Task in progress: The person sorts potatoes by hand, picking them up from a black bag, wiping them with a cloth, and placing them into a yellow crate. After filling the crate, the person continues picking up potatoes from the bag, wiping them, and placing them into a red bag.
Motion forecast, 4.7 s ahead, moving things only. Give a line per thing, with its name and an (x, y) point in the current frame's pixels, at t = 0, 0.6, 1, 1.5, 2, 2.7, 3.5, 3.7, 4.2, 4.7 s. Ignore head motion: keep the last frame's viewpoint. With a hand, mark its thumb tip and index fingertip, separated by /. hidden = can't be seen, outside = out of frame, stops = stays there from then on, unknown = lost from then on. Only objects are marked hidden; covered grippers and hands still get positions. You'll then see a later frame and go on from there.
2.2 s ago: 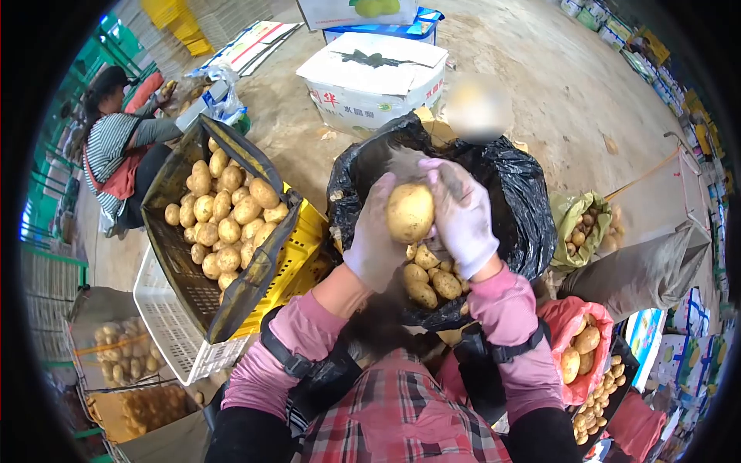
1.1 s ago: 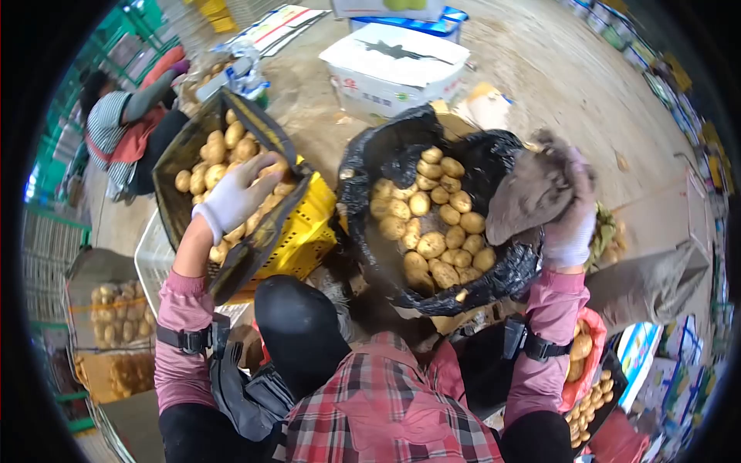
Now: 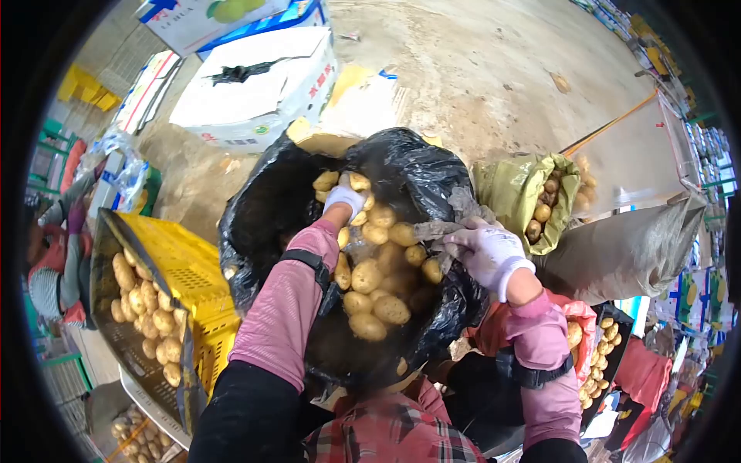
gray-brown wiping cloth: (459, 218) (600, 276) (500, 407) (469, 283) (476, 283) stops
large potato with dark spots: hidden (353, 187) (273, 360) (260, 344) (284, 350) (252, 330) (228, 360) (235, 360) (334, 366) hidden
left hand: (367, 191)/(344, 175) (362, 186)/(359, 179) (275, 380)/(262, 322) (247, 356)/(247, 307) (257, 409)/(253, 306) (201, 321)/(249, 299) (205, 416)/(207, 307) (218, 414)/(213, 309) (238, 373)/(277, 317) (288, 322)/(281, 294)
right hand: (464, 250)/(454, 240) (621, 251)/(632, 230) (570, 320)/(582, 290) (506, 269)/(503, 269) (336, 362)/(338, 284) (262, 359)/(249, 300) (280, 374)/(250, 313) (271, 379)/(247, 312) (328, 420)/(345, 359) unknown

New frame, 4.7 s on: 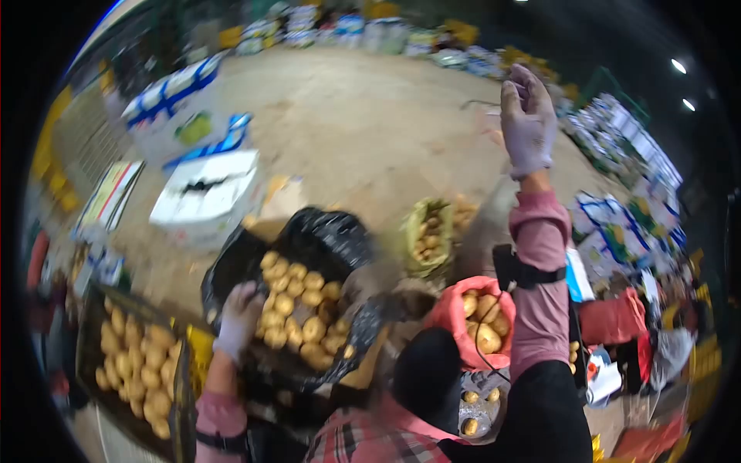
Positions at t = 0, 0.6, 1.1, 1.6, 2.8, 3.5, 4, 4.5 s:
round yellow potato: hidden hidden hidden (258, 260) (268, 271) (270, 282) (269, 283) (309, 321)
left hand: (261, 300)/(255, 289) (226, 299)/(208, 284) (231, 290)/(224, 279) (241, 298)/(236, 285) (261, 283)/(261, 260) (253, 282)/(264, 274) (254, 286)/(263, 277) (289, 321)/(308, 310)
right hand: (505, 87)/(513, 72) (261, 267)/(269, 261) (262, 270)/(268, 254) (253, 274)/(252, 260) (277, 286)/(274, 247) (265, 303)/(266, 260) (266, 303)/(270, 262) (302, 340)/(310, 296)

